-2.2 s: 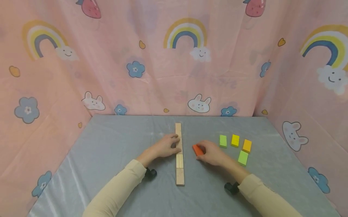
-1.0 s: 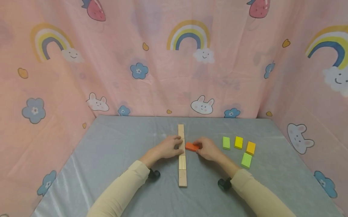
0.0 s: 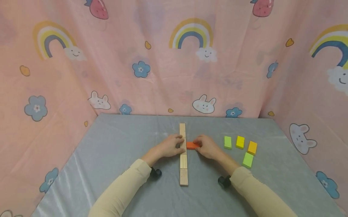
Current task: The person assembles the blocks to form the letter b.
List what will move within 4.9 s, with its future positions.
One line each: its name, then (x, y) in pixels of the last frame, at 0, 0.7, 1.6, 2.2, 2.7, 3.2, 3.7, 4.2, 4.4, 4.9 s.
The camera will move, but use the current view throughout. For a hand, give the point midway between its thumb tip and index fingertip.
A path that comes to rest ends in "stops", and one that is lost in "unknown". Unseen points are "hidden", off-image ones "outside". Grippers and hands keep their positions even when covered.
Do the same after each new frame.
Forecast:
green block: (248, 160) (248, 160) (248, 160) (248, 160) (247, 160) (246, 159) (241, 158) (231, 156) (226, 154) (215, 150)
right hand: (199, 145) (210, 146) (235, 149) (248, 155) (251, 158) (249, 159) (243, 158) (232, 155) (228, 153) (217, 150)

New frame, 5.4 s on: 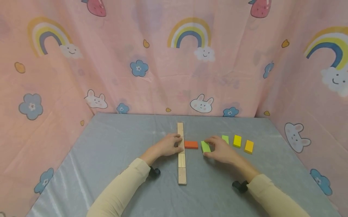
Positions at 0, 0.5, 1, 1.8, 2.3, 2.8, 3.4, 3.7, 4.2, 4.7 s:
right hand: (208, 147) (206, 148) (210, 147) (211, 148) (211, 150) (211, 150) (220, 148) (226, 143) (228, 138) (226, 139)

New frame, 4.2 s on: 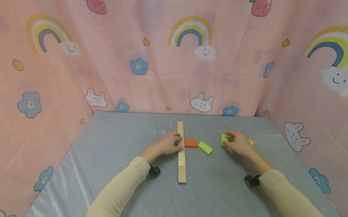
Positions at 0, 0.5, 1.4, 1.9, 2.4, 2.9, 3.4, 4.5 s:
green block: (225, 140) (224, 140) (221, 149) (218, 154) (215, 158) stops
right hand: (228, 137) (226, 138) (223, 148) (219, 155) (217, 159) (216, 160) (216, 160) (229, 147)

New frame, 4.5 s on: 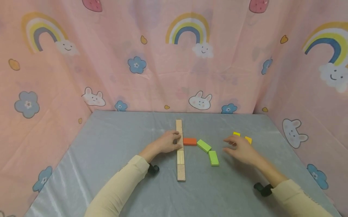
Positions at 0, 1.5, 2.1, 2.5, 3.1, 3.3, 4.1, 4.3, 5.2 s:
yellow block: (237, 134) (236, 138) (233, 140) (230, 143) (225, 150) (222, 153) (217, 161) (216, 164) (213, 174)
left hand: (186, 140) (186, 141) (186, 141) (186, 140) (187, 141) (188, 143) (189, 148) (189, 148) unknown
right hand: (227, 145) (238, 137) (236, 140) (232, 143) (227, 149) (225, 151) (220, 161) (218, 164) (215, 176)

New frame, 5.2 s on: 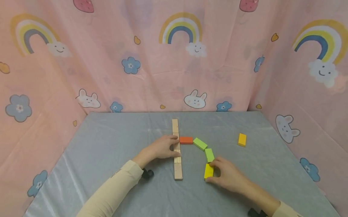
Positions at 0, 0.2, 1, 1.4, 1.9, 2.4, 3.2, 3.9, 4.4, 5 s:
orange-yellow block: (242, 140) (242, 140) (242, 140) (242, 140) (242, 140) (242, 140) (242, 140) (242, 143) (240, 145) (232, 146)
right hand: (211, 173) (212, 175) (211, 171) (212, 170) (224, 156) (235, 141) (242, 134) (245, 141) (244, 144) (236, 145)

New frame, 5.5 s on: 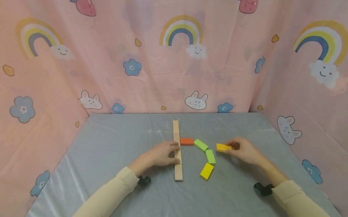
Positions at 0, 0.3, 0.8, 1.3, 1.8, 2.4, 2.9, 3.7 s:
orange-yellow block: (223, 148) (219, 149) (209, 155) (201, 163) (193, 170) (191, 175) stops
right hand: (229, 148) (224, 149) (215, 155) (205, 163) (199, 171) (196, 175) (196, 177) (209, 170)

